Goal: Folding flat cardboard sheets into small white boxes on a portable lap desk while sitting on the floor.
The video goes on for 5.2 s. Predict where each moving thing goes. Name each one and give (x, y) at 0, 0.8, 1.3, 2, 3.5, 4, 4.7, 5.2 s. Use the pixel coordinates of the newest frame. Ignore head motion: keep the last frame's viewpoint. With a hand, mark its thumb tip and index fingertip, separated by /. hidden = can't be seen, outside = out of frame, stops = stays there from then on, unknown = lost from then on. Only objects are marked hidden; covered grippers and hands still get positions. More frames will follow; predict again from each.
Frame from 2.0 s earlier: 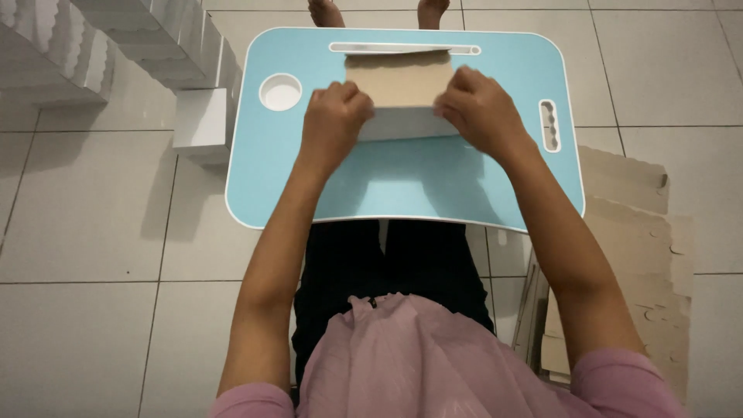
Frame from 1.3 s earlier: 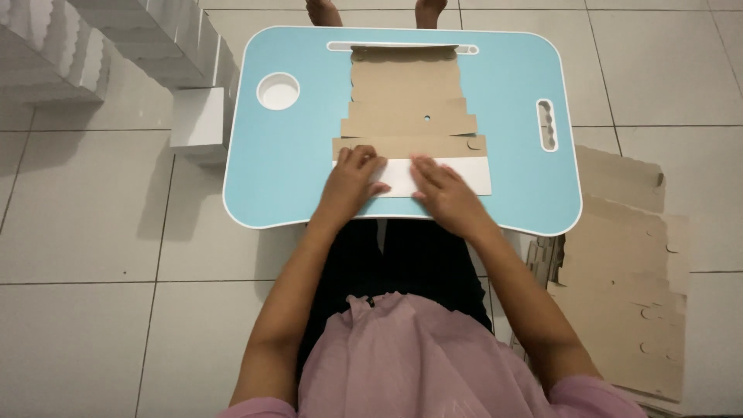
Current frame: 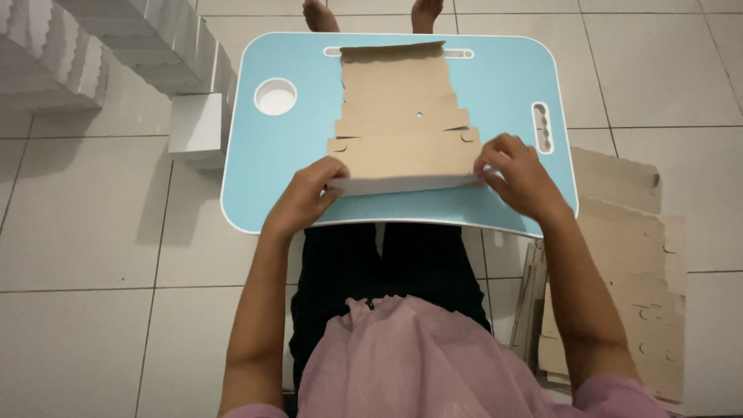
white and brown folding cardboard box: (402, 123) (410, 142) (411, 134) (408, 130) (391, 132) (397, 128) (400, 130) (399, 148)
left hand: (339, 193)/(347, 176) (379, 209)/(395, 194) (418, 230)/(410, 198) (426, 231)/(434, 198) (328, 167)/(321, 141) (397, 135)/(383, 110) (395, 135)/(382, 110) (396, 161)/(379, 130)
right hand: (485, 177)/(482, 172) (457, 212)/(464, 184) (433, 213)/(424, 202) (492, 127)/(488, 116) (396, 139)/(411, 112) (398, 135)/(410, 110) (440, 104)/(443, 81) (424, 72)/(423, 62)

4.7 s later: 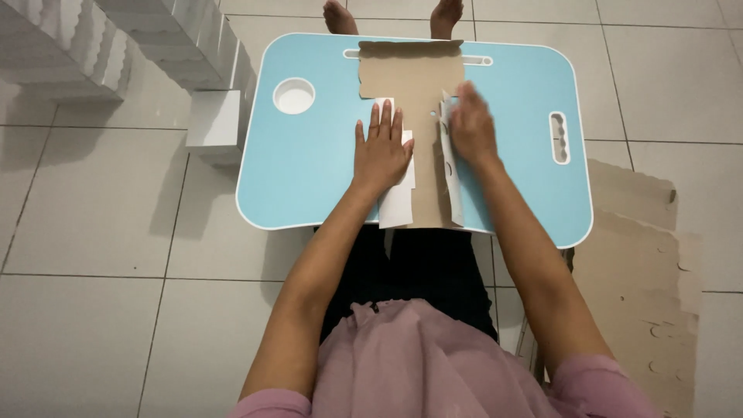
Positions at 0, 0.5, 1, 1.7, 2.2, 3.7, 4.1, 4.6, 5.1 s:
white and brown folding cardboard box: (416, 132) (414, 151) (413, 149) (413, 153) (414, 152) (417, 155) (418, 148) stops
left hand: (411, 138)/(398, 112) (411, 164)/(395, 132) (363, 117)/(361, 96) (375, 91)/(375, 74) (402, 84)/(383, 58) (405, 168)/(394, 140) (422, 260)/(403, 207) (418, 256)/(394, 207) (396, 218)/(400, 200)
right hand: (457, 107)/(461, 84) (443, 75)/(441, 65) (438, 79)/(436, 72) (441, 82)/(433, 76) (398, 84)/(427, 58) (419, 200)/(440, 160) (418, 191)/(440, 155) (430, 259)/(444, 219) (450, 223)/(450, 212)

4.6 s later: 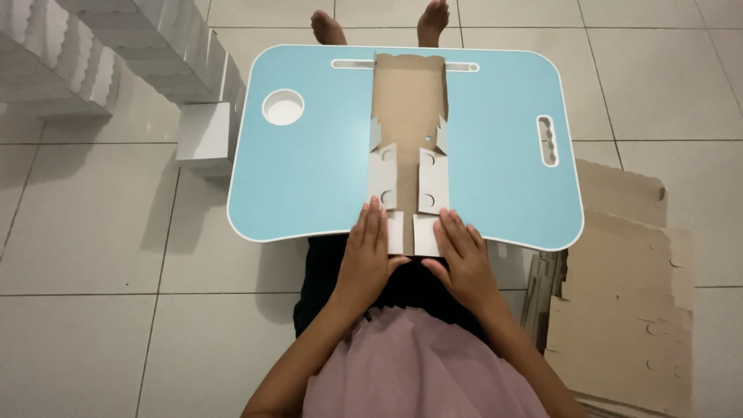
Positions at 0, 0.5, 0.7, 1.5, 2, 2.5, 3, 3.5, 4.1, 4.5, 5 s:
white and brown folding cardboard box: (409, 151) (406, 151) (403, 144) (391, 133) (386, 130) (390, 130) (408, 131) (410, 130) (413, 132) (412, 132) (399, 129)
left hand: (410, 258)/(384, 210) (387, 222)/(390, 203) (374, 200)/(368, 205) (421, 204)/(418, 185) (406, 193)/(405, 175) (424, 201)/(432, 189) (382, 185)/(381, 160) (390, 189)/(384, 163) (397, 188)/(390, 162) (395, 188)/(386, 165) (363, 159)/(363, 142)
right hand: (422, 261)/(434, 221) (440, 224)/(439, 214) (441, 204)/(447, 204) (440, 182)/(437, 194) (425, 184)/(427, 169) (431, 178)/(421, 173) (435, 186)/(439, 176) (413, 202)/(416, 189) (414, 197)/(413, 183) (401, 200)/(397, 187) (439, 165)/(435, 164)

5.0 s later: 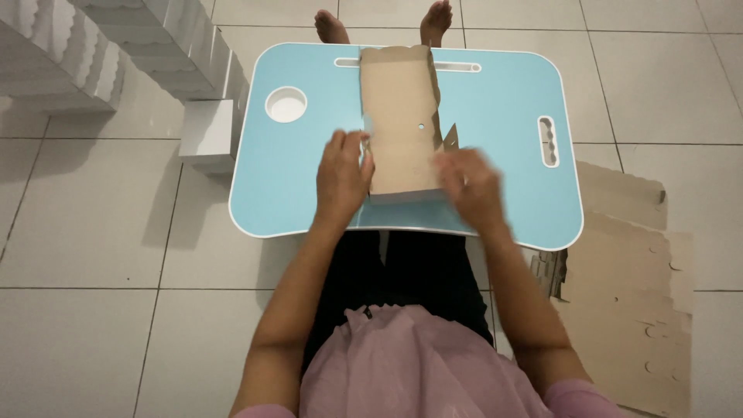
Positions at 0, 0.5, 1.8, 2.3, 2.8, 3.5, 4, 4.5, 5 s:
white and brown folding cardboard box: (403, 125) (402, 117) (410, 93) (417, 102) (423, 103) (422, 105) (410, 104) stops
left hand: (366, 155)/(366, 138) (444, 90)/(435, 90) (437, 110)/(446, 107) (380, 135)/(364, 128) (373, 137)/(360, 128) (374, 133)/(363, 129) (342, 111)/(351, 110) (373, 85)/(372, 90) (398, 68)/(387, 46)
right hand: (443, 162)/(439, 161) (456, 125)/(455, 138) (447, 108)/(455, 117) (402, 119)/(406, 118) (390, 137)/(382, 127) (387, 142)/(376, 132) (396, 125)/(390, 118) (460, 53)/(447, 53) (453, 66)/(448, 65)

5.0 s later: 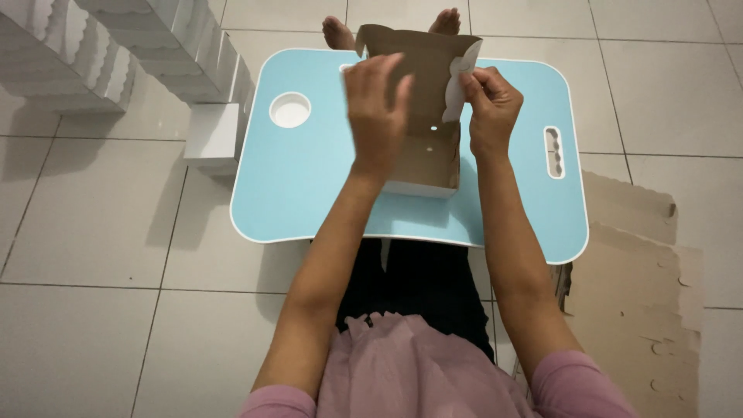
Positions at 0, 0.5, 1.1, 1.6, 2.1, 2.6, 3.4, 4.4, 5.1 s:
white and brown folding cardboard box: (420, 118) (409, 121) (395, 129) (394, 129) (388, 125) (383, 125) (415, 128) (441, 147) (445, 147)
left hand: (409, 78)/(399, 57) (460, 66)/(460, 66) (444, 92)/(441, 73) (444, 102)/(441, 95) (435, 104)/(436, 87) (437, 108)/(437, 94) (386, 101)/(366, 89) (416, 110)/(416, 100) (417, 110)/(419, 102)
right hand: (464, 76)/(459, 75) (446, 96)/(461, 82) (454, 86)/(465, 78) (446, 96)/(455, 94) (446, 97)/(455, 93) (442, 102)/(444, 100) (485, 90)/(503, 66) (433, 107)/(432, 97) (428, 114)/(428, 109)

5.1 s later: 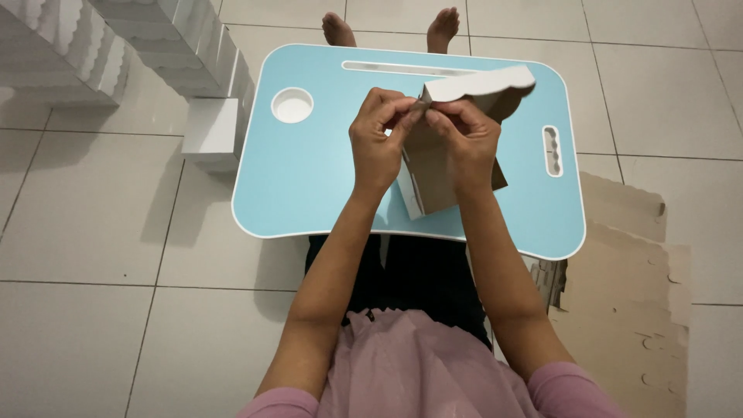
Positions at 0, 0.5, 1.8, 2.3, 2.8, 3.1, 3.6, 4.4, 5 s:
white and brown folding cardboard box: (447, 145) (445, 141) (430, 133) (426, 147) (422, 147) (422, 146) (423, 143) (199, 139) (187, 156)
left hand: (420, 108)/(423, 99) (413, 106)/(417, 107) (375, 114)/(378, 113) (372, 119)/(384, 109) (364, 139)/(378, 115) (363, 116)/(365, 88) (401, 138)/(391, 109) (189, 163)/(136, 148) (178, 175)/(155, 195)
right hand: (431, 112)/(430, 107) (421, 113)/(425, 109) (471, 114)/(475, 120) (479, 122)/(465, 113) (470, 127)/(465, 119) (483, 124)/(486, 98) (444, 142)/(455, 109) (249, 108)/(232, 88) (220, 197)/(209, 181)

